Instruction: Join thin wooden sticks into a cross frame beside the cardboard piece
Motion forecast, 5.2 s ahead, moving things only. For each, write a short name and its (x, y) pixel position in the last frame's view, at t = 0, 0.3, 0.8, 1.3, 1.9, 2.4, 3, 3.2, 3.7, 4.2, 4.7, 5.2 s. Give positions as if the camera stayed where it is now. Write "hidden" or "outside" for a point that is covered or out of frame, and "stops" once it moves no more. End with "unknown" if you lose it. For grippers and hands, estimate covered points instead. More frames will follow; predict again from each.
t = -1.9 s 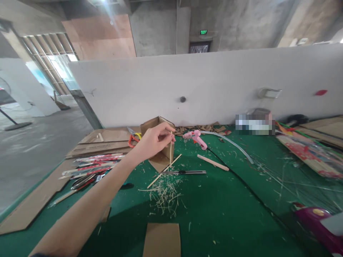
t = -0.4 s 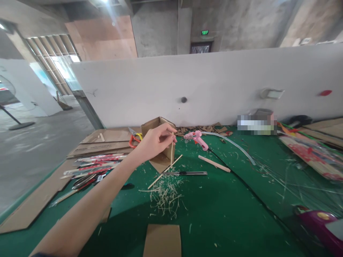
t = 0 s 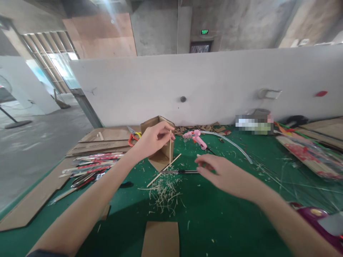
slim utility knife: (184, 172) (183, 169) (182, 163) (182, 158) (181, 160) (182, 158) (180, 163) (182, 157) (183, 158) (183, 156) (183, 160) (180, 166)

